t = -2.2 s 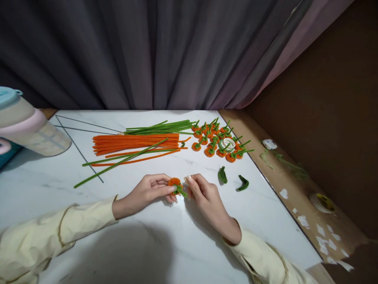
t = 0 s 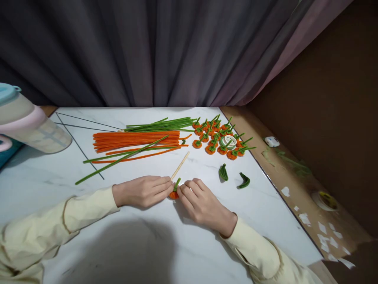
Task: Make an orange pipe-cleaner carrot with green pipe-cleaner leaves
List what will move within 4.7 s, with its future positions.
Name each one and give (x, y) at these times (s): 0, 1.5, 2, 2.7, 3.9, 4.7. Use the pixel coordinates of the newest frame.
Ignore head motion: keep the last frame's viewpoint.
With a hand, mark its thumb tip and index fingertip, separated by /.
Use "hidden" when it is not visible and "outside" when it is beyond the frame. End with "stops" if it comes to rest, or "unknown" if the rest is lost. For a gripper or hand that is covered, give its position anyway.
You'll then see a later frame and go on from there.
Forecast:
orange pipe-cleaner carrot with green stem: (174, 192) (177, 196) (177, 186) (174, 185) (171, 208) (173, 205)
left hand: (165, 195)/(175, 193) (171, 205)/(178, 201) (178, 191)/(183, 183) (176, 191)/(174, 183) (173, 213)/(178, 199) (173, 208)/(174, 199)
right hand: (181, 196)/(179, 194) (177, 198)/(178, 199) (184, 198)/(177, 193) (184, 194)/(180, 192) (184, 199)/(178, 205) (193, 202)/(180, 204)

